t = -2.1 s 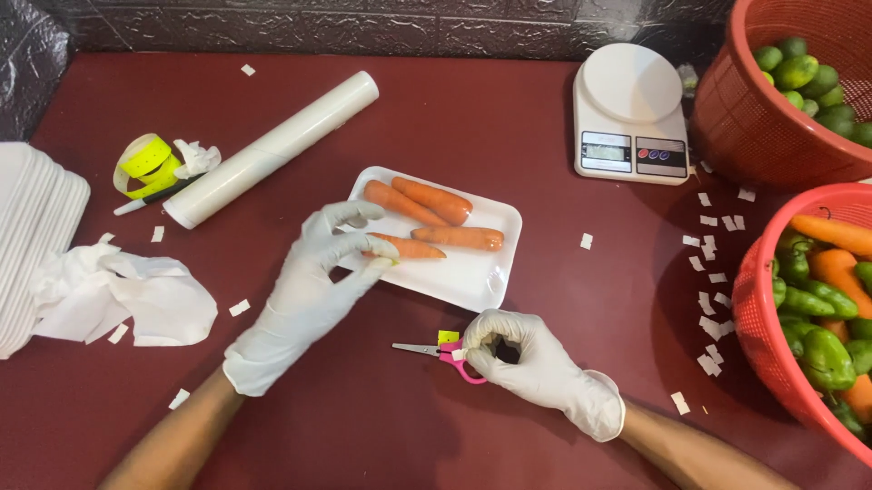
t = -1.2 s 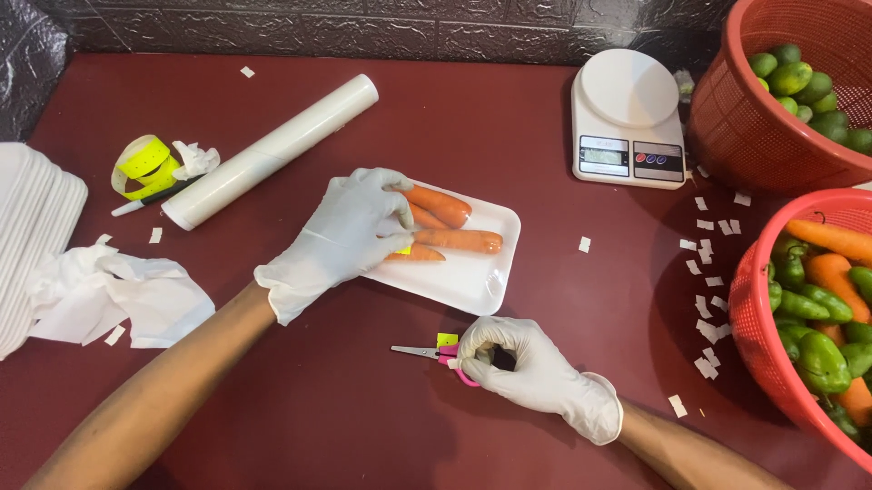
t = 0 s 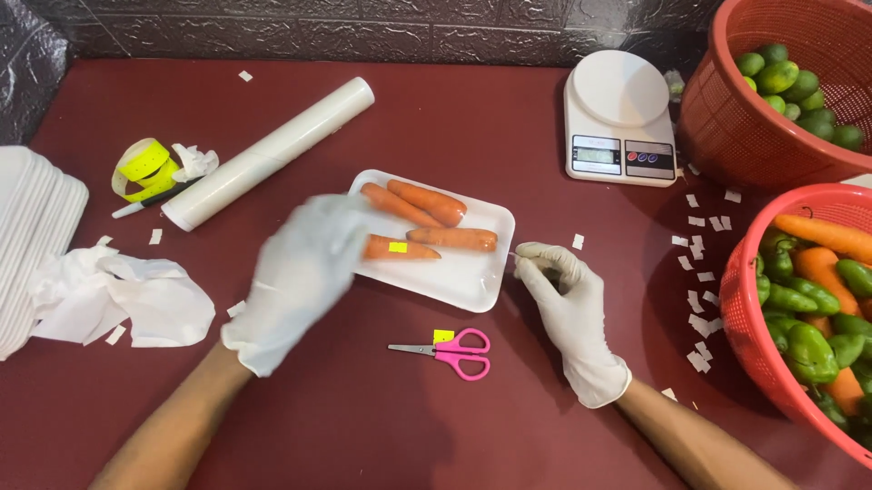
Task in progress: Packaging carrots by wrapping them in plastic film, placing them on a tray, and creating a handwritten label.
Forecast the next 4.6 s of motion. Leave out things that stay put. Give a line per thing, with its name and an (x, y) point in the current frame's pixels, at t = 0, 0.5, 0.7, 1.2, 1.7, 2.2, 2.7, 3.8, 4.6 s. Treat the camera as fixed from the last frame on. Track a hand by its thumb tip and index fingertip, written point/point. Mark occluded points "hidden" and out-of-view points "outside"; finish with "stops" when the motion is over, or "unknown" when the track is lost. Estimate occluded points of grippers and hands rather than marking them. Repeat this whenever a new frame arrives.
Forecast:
white foam tray of film-wrapped carrots: (426, 241) (436, 239) (462, 229) (467, 229) (468, 229) (466, 230) (465, 232) (479, 247) (479, 248)
small yellow sticker label: (398, 246) (416, 248) (455, 245) (456, 243) (456, 244) (456, 244) (453, 246) (470, 263) (470, 263)
black marker pen with white ends: (157, 199) (157, 199) (157, 199) (157, 199) (133, 164) (335, 158) (388, 191) (394, 204) (396, 206)
left hand: (357, 235)/(356, 218) (357, 243)/(357, 252) (392, 273)/(388, 266) (173, 188)/(166, 186) (120, 186)/(123, 189) (307, 207)/(322, 211) (356, 235)/(373, 243) (360, 243)/(378, 250) (361, 243)/(378, 246)
right hand: (521, 265)/(517, 257) (524, 266)/(530, 237) (534, 262)/(538, 235) (534, 268)/(533, 236) (538, 270)/(534, 246) (547, 260)/(544, 224) (547, 250)/(558, 219) (515, 295)/(520, 294) (519, 288)/(528, 293)

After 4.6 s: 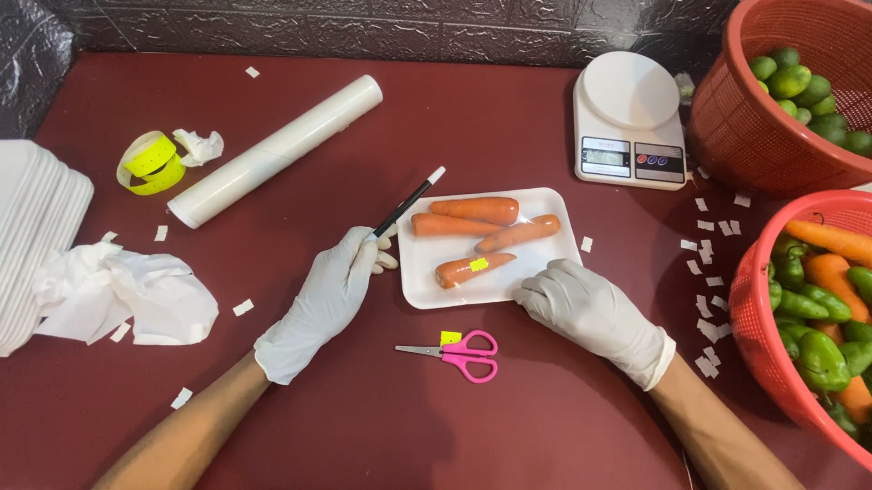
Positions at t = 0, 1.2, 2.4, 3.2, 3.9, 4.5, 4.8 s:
small yellow sticker label: (480, 264) (485, 270) (485, 271) (495, 279) stops
black marker pen with white ends: (405, 206) (529, 382) (569, 288) (580, 273) (570, 278) (563, 278) (561, 278)
left hand: (370, 242)/(386, 246) (456, 372)/(466, 366) (409, 269)/(401, 254) (402, 268)/(376, 273) (407, 271)/(382, 273) stops
right hand: (529, 290)/(538, 295) (507, 385)/(469, 349) (523, 275)/(517, 261) (520, 276)/(518, 272) (511, 276)/(511, 269) stops

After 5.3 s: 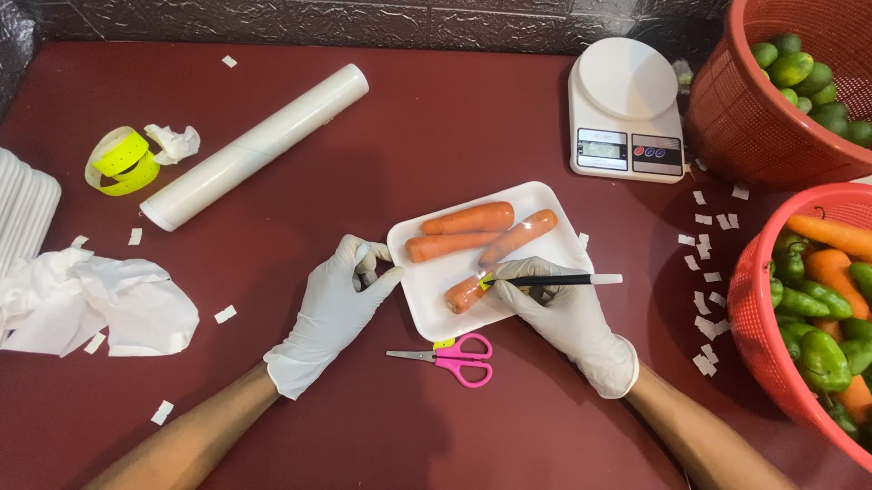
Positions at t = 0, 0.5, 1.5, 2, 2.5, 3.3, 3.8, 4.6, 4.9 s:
black marker pen with white ends: (553, 279) (556, 278) (560, 273) (563, 272) (562, 274) (567, 313) (542, 339) (436, 225) (382, 228)
left hand: (396, 273)/(373, 274) (397, 275)/(374, 274) (397, 275)/(380, 269) (396, 275)/(376, 273) (397, 274)/(374, 273) (391, 272)/(414, 259) (432, 315)/(436, 311) (380, 266)/(369, 253) (354, 256)/(333, 261)
right hand: (496, 278)/(496, 275) (500, 278)/(502, 278) (501, 274)/(504, 274) (502, 270)/(503, 269) (501, 268)/(501, 266) (503, 293)/(504, 286) (487, 333)/(490, 321) (525, 252)/(544, 214) (574, 221)/(571, 194)

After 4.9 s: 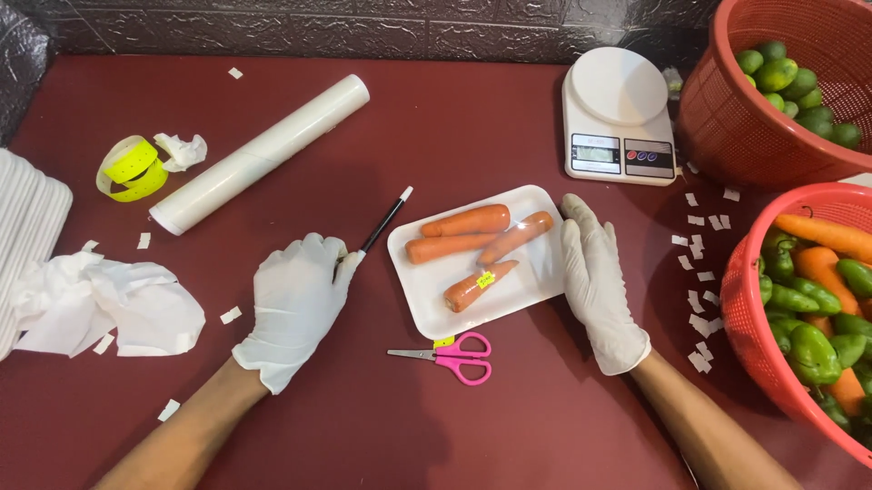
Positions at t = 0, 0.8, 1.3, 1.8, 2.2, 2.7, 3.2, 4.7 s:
white foam tray of film-wrapped carrots: (485, 261) (485, 251) (488, 280) (494, 289) (488, 278) (490, 264) (485, 271) (465, 265)
small yellow sticker label: (486, 279) (481, 275) (474, 302) (487, 312) (476, 299) (478, 283) (471, 293) (446, 286)
black marker pen with white ends: (381, 227) (422, 208) (422, 208) (422, 208) (422, 208) (422, 208) hidden hidden
roll of plastic film: (260, 155) (260, 155) (260, 155) (260, 155) (260, 155) (216, 197) (205, 202) (205, 202)
left hand: (354, 259)/(334, 264) (390, 257)/(386, 230) (386, 258)/(394, 228) (398, 271)/(405, 221) (273, 218)/(236, 158) (198, 237)/(187, 193) (378, 237)/(392, 194) (363, 240)/(395, 232)
right hand: (567, 222)/(564, 197) (613, 214)/(577, 190) (578, 222)/(537, 201) (573, 216)/(534, 200) (570, 217)/(528, 205) (561, 217)/(527, 200) (561, 230)/(525, 211) (582, 217)/(514, 215)

